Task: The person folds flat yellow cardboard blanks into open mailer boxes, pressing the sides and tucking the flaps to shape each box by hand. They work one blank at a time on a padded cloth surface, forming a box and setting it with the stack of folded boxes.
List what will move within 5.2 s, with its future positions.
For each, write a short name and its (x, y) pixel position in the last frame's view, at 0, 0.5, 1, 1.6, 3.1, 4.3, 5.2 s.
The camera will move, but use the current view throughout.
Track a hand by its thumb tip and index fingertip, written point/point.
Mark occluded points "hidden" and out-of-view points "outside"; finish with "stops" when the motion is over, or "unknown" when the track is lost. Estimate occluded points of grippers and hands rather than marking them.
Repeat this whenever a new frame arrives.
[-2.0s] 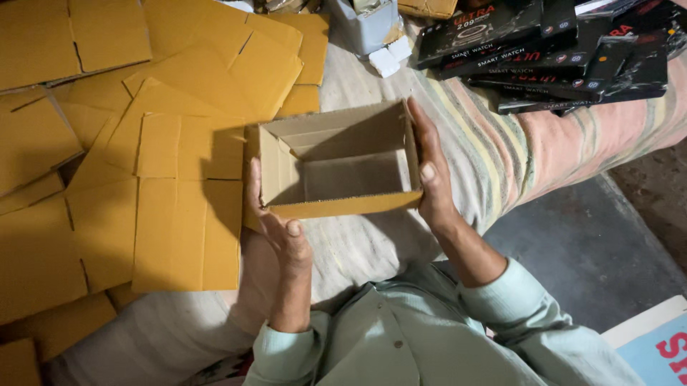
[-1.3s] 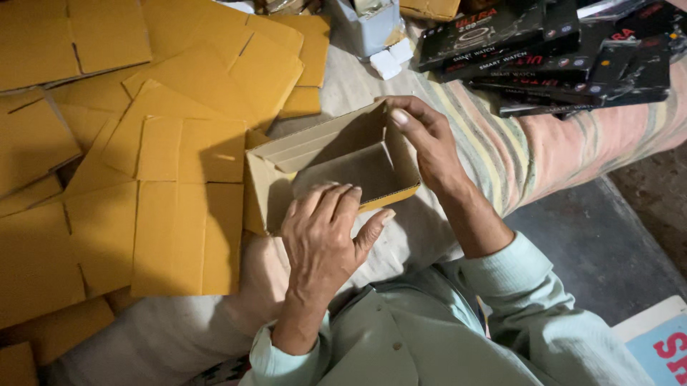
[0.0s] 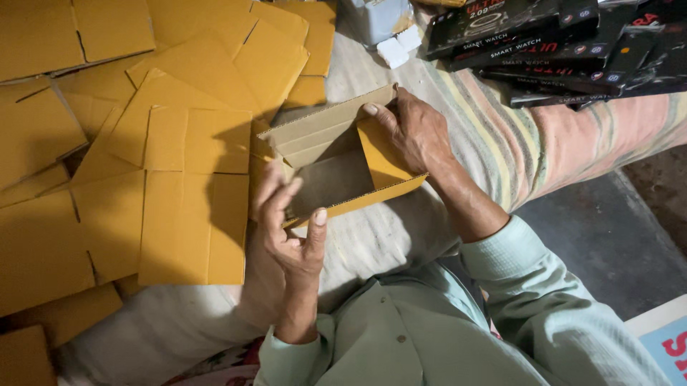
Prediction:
yellow cardboard mailer box: (341, 159) (342, 151) (351, 152) (349, 153) (355, 157) (356, 163) (360, 165)
left hand: (325, 207)/(292, 178) (327, 197)/(320, 167) (334, 198)/(332, 174) (306, 182)/(300, 160) (319, 181)/(312, 147) (344, 154)/(318, 128) (314, 154)/(307, 136)
right hand: (368, 107)/(392, 107) (374, 104)/(385, 104) (402, 92)/(399, 103) (401, 149)/(415, 122) (323, 182)/(320, 136) (372, 153)/(378, 106) (320, 160)/(327, 141)

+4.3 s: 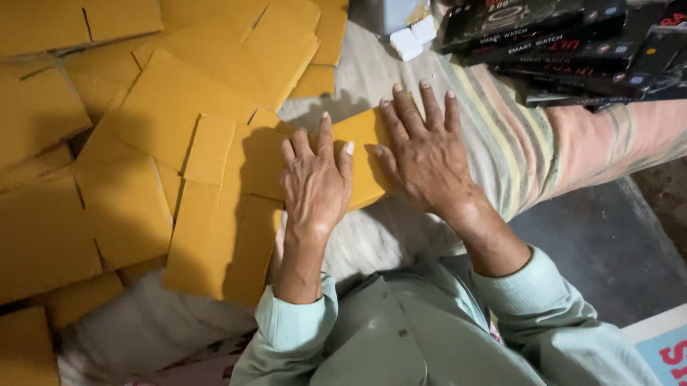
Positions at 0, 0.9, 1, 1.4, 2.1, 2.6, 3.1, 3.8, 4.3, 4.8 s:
left hand: (351, 147)/(325, 119) (320, 145)/(313, 127) (321, 142)/(315, 129) (330, 142)/(318, 136) (328, 142)/(320, 137) (389, 133)/(373, 99) (332, 137)/(319, 143) (327, 143)/(316, 139) (394, 128)/(379, 105) (350, 138)/(331, 134)
right hand: (379, 147)/(388, 99) (326, 152)/(333, 133) (328, 150)/(343, 140) (367, 128)/(385, 111) (388, 116)/(396, 107) (390, 116)/(397, 108) (392, 109)/(397, 105) (396, 107)/(400, 104) (403, 106)/(409, 102) (397, 111)/(400, 107)

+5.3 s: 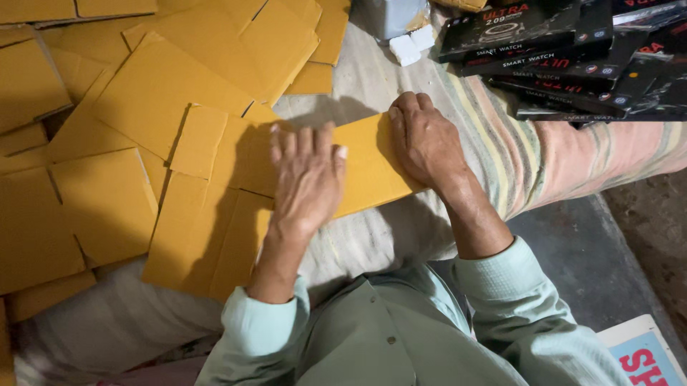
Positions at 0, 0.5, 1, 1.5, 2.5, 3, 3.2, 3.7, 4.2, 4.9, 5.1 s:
left hand: (342, 150)/(327, 123) (343, 145)/(333, 141) (332, 144)/(328, 133) (339, 138)/(330, 136) (337, 136)/(328, 139) (334, 139)/(327, 141) (339, 138)/(331, 141) (340, 142)/(333, 136) (336, 141)/(330, 136) (341, 144)/(335, 137) (337, 142)/(328, 139)
right hand: (394, 113)/(398, 111) (353, 142)/(361, 130) (333, 139)/(336, 129) (364, 131)/(368, 120) (372, 133)/(372, 121) (348, 142)/(356, 135) (384, 119)/(389, 114) (372, 126)/(374, 117) (376, 124)/(380, 115) (349, 146)/(357, 130) (356, 141)/(367, 129)

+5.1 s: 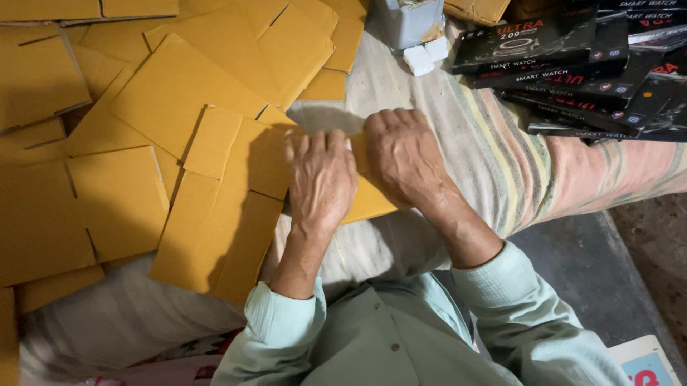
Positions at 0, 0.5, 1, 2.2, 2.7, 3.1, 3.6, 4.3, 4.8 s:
yellow cardboard mailer box: (367, 174) (366, 175) (365, 173) (372, 165) (371, 163) (368, 163) stops
left hand: (347, 148)/(338, 145) (349, 146)/(339, 146) (349, 148)/(340, 144) (377, 215)/(353, 151) (361, 196)/(355, 154) (357, 217)/(331, 161) (368, 204)/(330, 158) (310, 155)/(294, 124) (328, 146)/(298, 112)
right hand: (366, 148)/(378, 137) (362, 142)/(376, 137) (383, 128)/(387, 127) (388, 212)/(382, 132) (376, 185)/(368, 141) (412, 181)/(411, 126) (384, 203)/(399, 138) (410, 137)/(420, 98) (410, 135)/(414, 96)

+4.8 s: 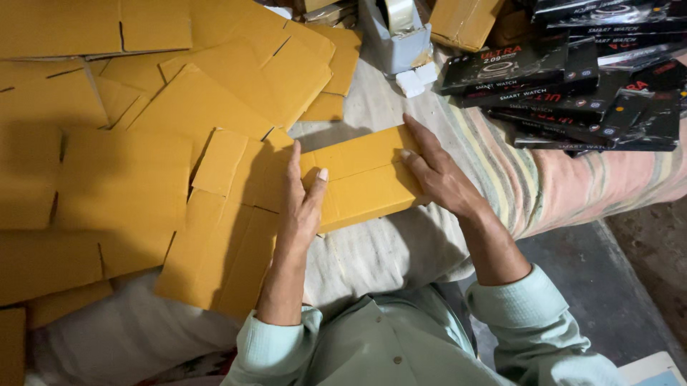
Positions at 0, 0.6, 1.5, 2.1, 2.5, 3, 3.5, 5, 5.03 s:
yellow cardboard mailer box: (363, 176) (362, 177) (360, 179) (359, 181) (358, 181) (358, 180) (359, 180) (360, 189) (357, 188)
left hand: (327, 163)/(299, 133) (346, 153)/(342, 145) (350, 153)/(336, 156) (351, 149)/(344, 152) (353, 145)/(343, 150) (351, 147)/(343, 150) (348, 155)/(348, 109) (377, 237)/(353, 172) (374, 237)/(351, 172)
right hand: (405, 152)/(408, 116) (348, 159)/(353, 140) (364, 134)/(381, 145) (353, 145)/(369, 145) (356, 137)/(373, 144) (354, 147)/(365, 148) (345, 158)/(346, 146) (367, 210)/(385, 137) (368, 217)/(383, 140)

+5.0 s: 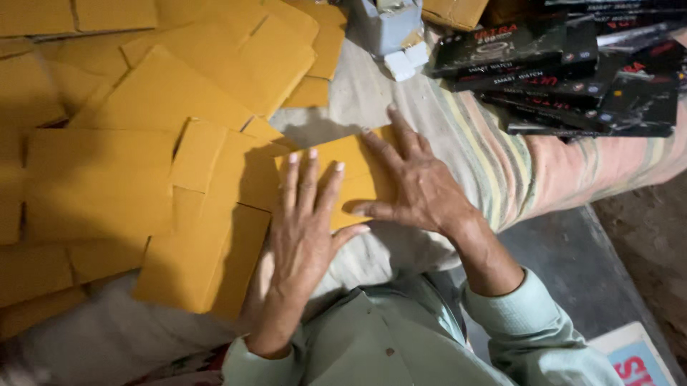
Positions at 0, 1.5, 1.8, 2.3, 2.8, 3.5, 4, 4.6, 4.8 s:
left hand: (365, 229)/(339, 162) (346, 230)/(335, 169) (338, 229)/(304, 175) (344, 229)/(314, 176) (353, 226)/(335, 176) (345, 225)/(325, 175) (336, 216)/(332, 170) (335, 210)/(333, 164) (346, 226)/(328, 173)
right hand: (358, 208)/(372, 127) (367, 210)/(349, 163) (391, 221)/(399, 152) (392, 208)/(379, 154) (365, 217)/(352, 172) (375, 211)/(359, 167) (363, 216)/(349, 172) (361, 210)/(347, 166) (380, 209)/(363, 166)

